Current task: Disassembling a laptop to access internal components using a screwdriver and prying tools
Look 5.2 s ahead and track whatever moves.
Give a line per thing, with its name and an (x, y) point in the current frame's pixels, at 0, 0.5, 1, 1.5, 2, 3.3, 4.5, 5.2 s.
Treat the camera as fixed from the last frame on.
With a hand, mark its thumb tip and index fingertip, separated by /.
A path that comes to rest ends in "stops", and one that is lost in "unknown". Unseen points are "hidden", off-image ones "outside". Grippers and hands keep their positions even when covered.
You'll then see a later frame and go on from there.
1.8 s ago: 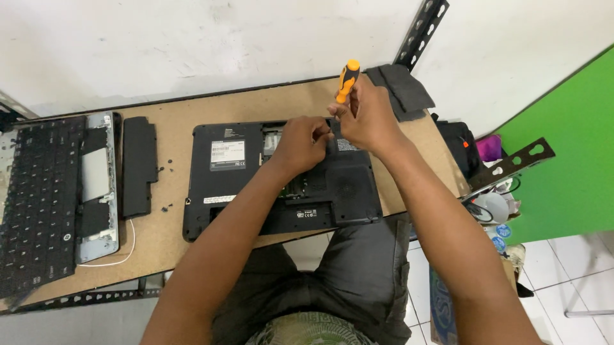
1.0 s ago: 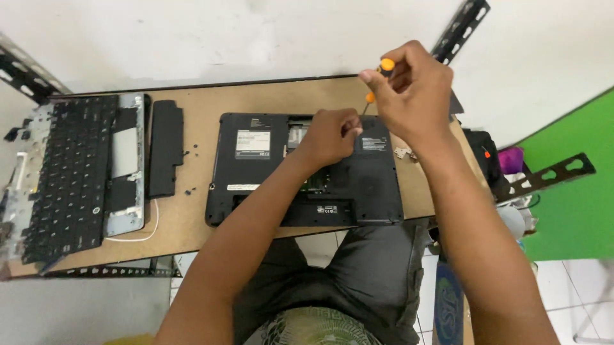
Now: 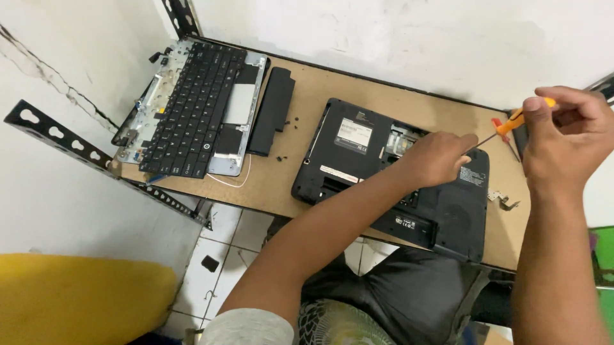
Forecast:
orange and black screwdriver: (510, 124) (509, 119) (516, 115) (507, 110) (509, 108) (530, 115) (524, 104) (513, 106)
left hand: (465, 163)/(463, 156) (463, 152)/(458, 162) (474, 148)/(472, 154) (479, 147)/(473, 149) (471, 152)/(449, 153) (469, 158)/(463, 158) (465, 154)/(462, 154) (460, 153)/(449, 152)
right hand: (531, 93)/(544, 93) (531, 94)/(544, 88) (534, 91)/(549, 90) (518, 89)/(545, 86) (523, 86)/(547, 84) (512, 111)/(537, 113) (520, 108)/(536, 106) (510, 111)/(524, 98)

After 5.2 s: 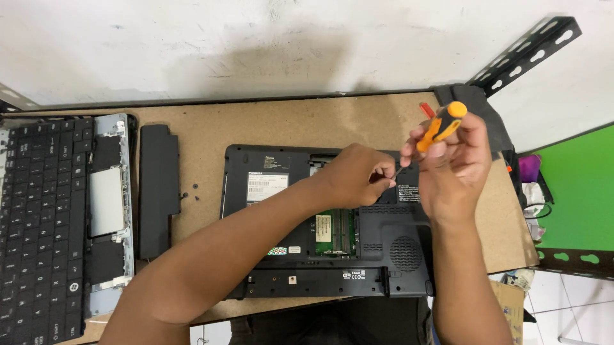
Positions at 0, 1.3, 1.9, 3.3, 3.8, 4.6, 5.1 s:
orange and black screwdriver: (435, 133) (440, 147) (424, 144) (446, 136) (461, 134) (483, 135) (469, 157)
left hand: (393, 183)/(380, 187) (397, 188)/(383, 187) (393, 183)/(394, 185) (391, 171)/(392, 177) (385, 166)/(383, 175) (383, 189)/(375, 196) (212, 171)/(209, 172)
right hand: (433, 143)/(445, 118) (419, 153)/(426, 128) (416, 153)/(426, 115) (430, 147)/(456, 111) (443, 143)/(470, 115) (462, 143)/(497, 109) (452, 159)/(487, 130)

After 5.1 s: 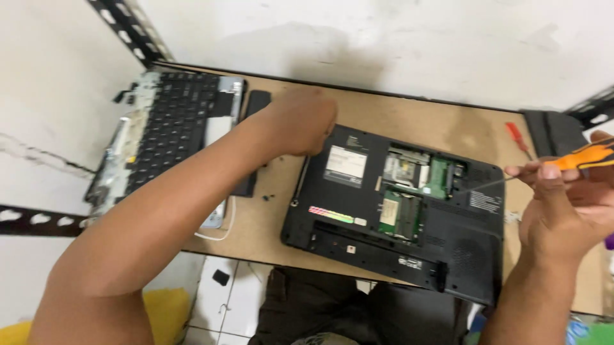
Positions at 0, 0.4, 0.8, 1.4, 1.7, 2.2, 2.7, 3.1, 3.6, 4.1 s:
orange and black screwdriver: (568, 163) (554, 179) (569, 190) (581, 198) (589, 203) outside (514, 184) (509, 174) (516, 168) (520, 165)
left hand: (308, 133)/(309, 131) (270, 171)/(266, 174) (260, 172)/(255, 179) (260, 173)/(259, 185) (267, 176)/(274, 191) (276, 178)/(280, 184) (373, 165)/(354, 133) (413, 164)/(411, 146) (415, 151)/(411, 146) (420, 158)/(411, 155)
right hand: (549, 162)/(594, 140) (545, 180)/(546, 189) (559, 190)/(548, 201) (569, 200)/(563, 212) (575, 205)/(576, 219) (582, 211)/outside (485, 191)/(513, 179) (476, 182)/(506, 171) (478, 181)/(518, 164) (472, 184)/(508, 171)

